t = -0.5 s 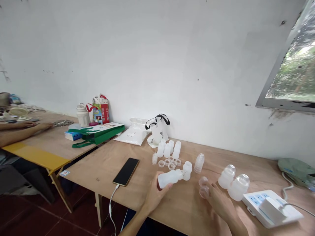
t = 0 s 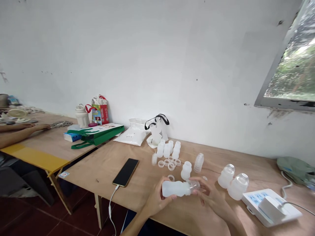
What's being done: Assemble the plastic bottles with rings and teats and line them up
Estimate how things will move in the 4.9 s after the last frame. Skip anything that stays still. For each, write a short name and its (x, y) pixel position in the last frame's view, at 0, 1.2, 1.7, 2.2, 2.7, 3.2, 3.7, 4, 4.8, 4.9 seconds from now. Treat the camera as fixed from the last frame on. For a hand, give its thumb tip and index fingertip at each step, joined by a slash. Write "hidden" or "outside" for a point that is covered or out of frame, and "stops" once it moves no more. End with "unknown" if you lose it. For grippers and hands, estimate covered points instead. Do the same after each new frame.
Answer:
frosted baby bottle with ring and teat: (176, 189) (215, 188) (247, 201) stops
clear dome bottle cap: (195, 187) (224, 183) (256, 193) stops
clear silicone teat: hidden (164, 179) (164, 179) (164, 179) (164, 179) (164, 179) (167, 182) (169, 184) (173, 188) (173, 182)
left hand: (175, 193)/(170, 183) (179, 205)/(177, 205) (178, 202)/(176, 205) (177, 200)/(176, 203) (170, 192)/(168, 197) (167, 184)/(167, 186) (167, 189)/(173, 178) (168, 188)/(172, 180) (172, 182)/(173, 183) (168, 177)/(170, 181)
right hand: (193, 187)/(190, 180) (217, 180)/(221, 184) (243, 185)/(251, 191) (241, 181)/(249, 181) (176, 194)/(178, 202) (175, 193)/(174, 196) (177, 191)/(174, 189) (175, 194)/(171, 189) (172, 192)/(170, 190) (175, 189)/(173, 190)

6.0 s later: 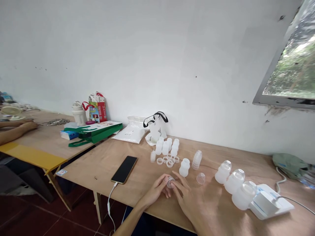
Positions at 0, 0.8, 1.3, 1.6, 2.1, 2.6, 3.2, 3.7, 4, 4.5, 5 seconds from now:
white plastic screw ring: (170, 182) (173, 186) (174, 188) (174, 188) (171, 186) (171, 187) (167, 180) (166, 177) (169, 175) stops
clear silicone teat: (171, 182) (173, 187) (174, 189) (174, 189) (171, 186) (171, 186) (167, 180) (167, 176) (169, 174) stops
left hand: (168, 177)/(174, 180) (174, 190)/(174, 192) (171, 195)/(174, 191) (172, 194)/(175, 192) (172, 183)/(172, 186) (172, 182)/(173, 185) (169, 179)/(168, 179) (167, 175)/(167, 174) (170, 179)/(169, 169) (171, 180)/(168, 168) (173, 181)/(171, 174)
right hand: (173, 185)/(168, 184) (175, 186)/(174, 187) (175, 187)/(176, 189) (175, 188)/(176, 190) (171, 181)/(171, 186) (172, 182)/(171, 188) (169, 186)/(167, 177) (170, 189)/(166, 174) (172, 186)/(171, 171) (172, 185)/(170, 171) (183, 178)/(185, 165)

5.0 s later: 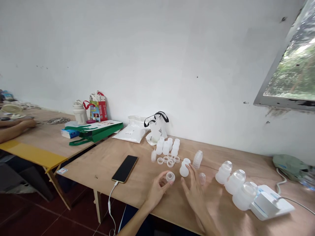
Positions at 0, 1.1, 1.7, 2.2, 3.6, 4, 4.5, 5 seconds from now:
white plastic screw ring: (170, 177) (177, 173) (172, 175) (171, 173) (174, 178) (178, 179) (179, 184) (179, 187)
clear silicone teat: (170, 176) (174, 170) (172, 170) (172, 169) (175, 176) (181, 177) (183, 182) (183, 185)
frosted plastic baby bottle: (185, 168) (181, 181) (174, 183) (172, 182) (172, 188) (174, 187) (171, 187) (170, 192)
left hand: (174, 181)/(172, 174) (179, 193)/(173, 170) (176, 192)/(176, 175) (175, 189)/(176, 174) (174, 192)/(173, 179) (179, 198)/(179, 181) (178, 192)/(177, 178) (173, 183)/(175, 192)
right hand: (184, 178)/(186, 166) (178, 183)/(181, 173) (174, 189)/(171, 174) (169, 188)/(168, 179) (177, 182)/(175, 176) (181, 180)/(179, 178) (184, 183)/(181, 183) (184, 188)/(181, 191)

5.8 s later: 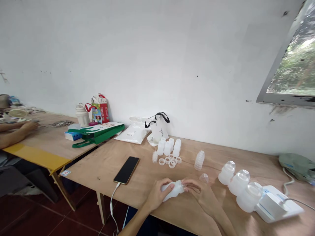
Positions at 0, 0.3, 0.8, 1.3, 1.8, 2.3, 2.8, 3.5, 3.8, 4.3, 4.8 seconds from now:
white plastic screw ring: (181, 186) (180, 187) (180, 185) (181, 189) (181, 188) (181, 188) (179, 186) (180, 182) (180, 179) stops
clear silicone teat: (185, 186) (184, 186) (184, 184) (185, 188) (184, 187) (185, 187) (184, 185) (183, 180) (184, 178) (185, 179) (185, 174)
frosted plastic baby bottle: (172, 191) (171, 191) (171, 189) (172, 191) (171, 191) (172, 190) (171, 189) (171, 185) (171, 182) stops
left hand: (175, 184)/(175, 189) (175, 184)/(175, 190) (173, 180)/(174, 188) (173, 181)/(173, 190) (173, 181)/(174, 189) (172, 179)/(171, 190) (171, 177)/(169, 189) (177, 187)/(174, 183) (177, 189)/(171, 177) (177, 192)/(173, 178) (177, 190)/(174, 179)
right hand: (183, 187)/(181, 187) (183, 187)/(181, 189) (184, 186)/(180, 184) (183, 185)/(186, 194) (183, 184)/(182, 190) (183, 191)/(180, 185) (182, 186)/(180, 185) (184, 182)/(180, 180) (184, 180)/(181, 176) (185, 180)/(182, 178) (194, 173)/(191, 171)

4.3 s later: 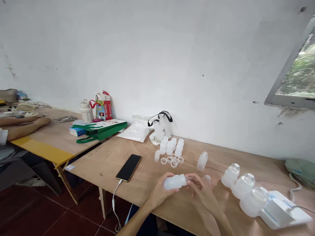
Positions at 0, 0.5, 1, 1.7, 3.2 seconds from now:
white plastic screw ring: (183, 180) (183, 177) (182, 177) (186, 188) (225, 177)
clear silicone teat: (188, 179) (187, 174) (187, 174) (191, 187) (231, 177)
frosted plastic baby bottle: (174, 182) (174, 182) (174, 181) (176, 189) (218, 178)
clear dome bottle cap: (207, 180) (205, 180) (197, 179) (191, 187) (231, 177)
left hand: (178, 191)/(174, 178) (179, 189)/(176, 179) (178, 188)/(174, 177) (183, 198)/(179, 185) (182, 202)/(184, 192)
right hand: (187, 180)/(184, 178) (197, 174)/(194, 171) (198, 181)/(195, 175) (185, 187)/(182, 185) (221, 176)/(223, 173)

